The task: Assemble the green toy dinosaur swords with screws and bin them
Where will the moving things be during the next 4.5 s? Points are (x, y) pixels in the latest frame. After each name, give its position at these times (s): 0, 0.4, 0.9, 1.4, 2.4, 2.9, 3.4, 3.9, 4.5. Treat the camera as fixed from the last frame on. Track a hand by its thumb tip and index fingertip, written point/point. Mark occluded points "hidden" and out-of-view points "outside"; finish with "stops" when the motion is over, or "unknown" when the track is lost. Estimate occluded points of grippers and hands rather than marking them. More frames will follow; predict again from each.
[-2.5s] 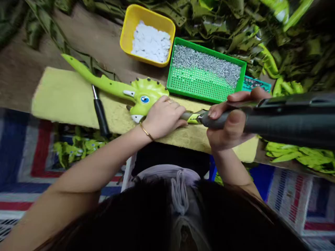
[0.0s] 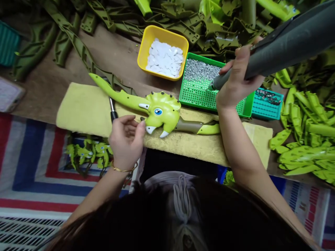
dark grey electric screwdriver: (280, 47) (299, 64) (271, 148) (276, 35) (263, 102) (272, 35) (212, 153) (249, 75) (268, 34)
green toy dinosaur sword: (161, 113) (170, 116) (175, 118) (178, 119) (182, 123) (184, 123) (185, 122) (185, 123) (188, 126)
left hand: (146, 124)/(139, 117) (164, 128)/(149, 122) (170, 130)/(154, 125) (172, 132)/(159, 127) (178, 135)/(167, 129) (180, 137)/(169, 130) (182, 144)/(170, 130) (183, 145)/(172, 133) (182, 147)/(173, 134)
right hand: (241, 52)/(240, 47) (270, 59)/(283, 39) (207, 146)/(228, 119) (238, 39)/(250, 34) (208, 109)/(225, 85) (234, 41)/(248, 34) (207, 152)/(220, 96) unknown

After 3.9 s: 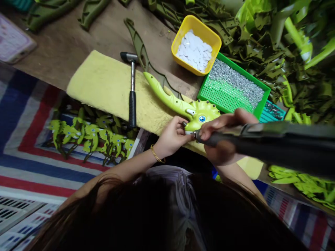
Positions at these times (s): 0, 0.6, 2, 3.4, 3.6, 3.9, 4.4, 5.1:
dark grey electric screwdriver: (288, 92) (295, 55) (306, 92) hidden (303, 72) (286, 44) (279, 48) (244, 21)
green toy dinosaur sword: (204, 117) (203, 121) (205, 126) (200, 126) (211, 128) (217, 129) (217, 129) (202, 133)
left hand: (198, 138)/(187, 124) (194, 140)/(187, 126) (179, 104)/(169, 97) (186, 106)/(174, 99) (189, 108)/(177, 102) (182, 98)/(172, 97) (181, 98)/(171, 96) (182, 98)/(171, 99)

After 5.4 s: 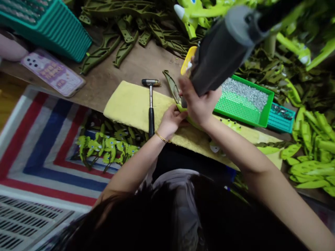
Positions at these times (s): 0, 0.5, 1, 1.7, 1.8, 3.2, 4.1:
dark grey electric screwdriver: (217, 56) (251, 47) (279, 39) stops
green toy dinosaur sword: (217, 137) (225, 137) (88, 167) (107, 146) (108, 148) (127, 137) (123, 154)
small black-handled hammer: (151, 108) (151, 108) (151, 108) (151, 108) (151, 108) (151, 108) (171, 130)
left hand: (187, 111)/(181, 108) (210, 139)/(206, 124) (88, 179)/(66, 179) (110, 169)/(109, 166) (111, 168)/(113, 165) (129, 154)/(132, 154) (120, 169)/(110, 173)

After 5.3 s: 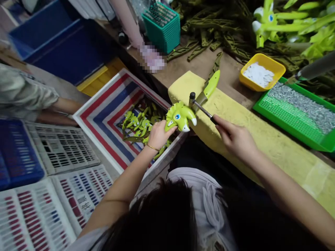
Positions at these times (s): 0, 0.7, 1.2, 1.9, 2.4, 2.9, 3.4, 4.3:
green toy dinosaur sword: (180, 116) (158, 116) (152, 122) (147, 128) hidden hidden hidden hidden
small black-handled hammer: (208, 114) (234, 112) (226, 119) (205, 113) (197, 110) stops
lime green dinosaur half shell: hidden hidden hidden hidden hidden hidden (322, 176) (291, 144)
left hand: (175, 127)/(168, 129) (155, 126)/(147, 126) unknown
right hand: (219, 129)/(213, 119) (236, 127)/(239, 112) (227, 130)/(231, 120) (212, 132)/(212, 121) outside (285, 248)/(278, 239) (317, 230)/(309, 216) (307, 145)/(303, 141)

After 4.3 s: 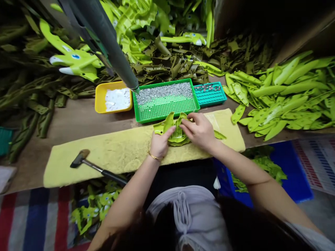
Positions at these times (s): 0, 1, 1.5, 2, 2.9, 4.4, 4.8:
lime green dinosaur half shell: (179, 130) (178, 129) (185, 129) (186, 137) (186, 138) (183, 138) (188, 136)
olive green lattice blade piece: hidden hidden hidden hidden hidden (122, 140) (146, 145)
left hand: (176, 126)/(172, 118) (176, 125)/(171, 116) (181, 130)/(177, 122) (191, 125)/(187, 114) outside (158, 142)/(156, 127) (173, 148)/(170, 133)
right hand: (183, 124)/(182, 120) (183, 127)/(181, 122) (194, 123)/(195, 118) (196, 137)/(192, 132) (188, 137)/(190, 134) (190, 141)/(186, 140) (192, 139)/(189, 135)

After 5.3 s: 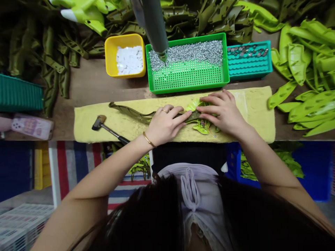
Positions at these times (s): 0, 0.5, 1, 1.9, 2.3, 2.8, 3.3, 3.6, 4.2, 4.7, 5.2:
olive green lattice blade piece: (152, 116) (153, 111) (158, 114) (159, 116) (155, 116) (155, 116) (155, 116) (155, 116) (154, 115) (150, 111) (149, 112)
left hand: (185, 122)/(191, 112) (143, 112)/(146, 114) (149, 111)/(129, 100) (198, 130)/(197, 121) (197, 130)/(196, 120) (195, 131)/(197, 124) (201, 134)/(200, 130) (200, 125)/(197, 127) (204, 120)/(196, 124) (199, 115)/(192, 119) (195, 122)/(194, 118)
right hand: (200, 115)/(196, 110) (203, 114)/(200, 107) (199, 117)/(196, 109) (202, 126)/(201, 124) (199, 125)/(201, 125) (199, 125)/(202, 126) (207, 123)/(207, 121) (206, 131)/(206, 129) (205, 133)/(205, 131) (201, 127)/(199, 124) (204, 123)/(206, 121)

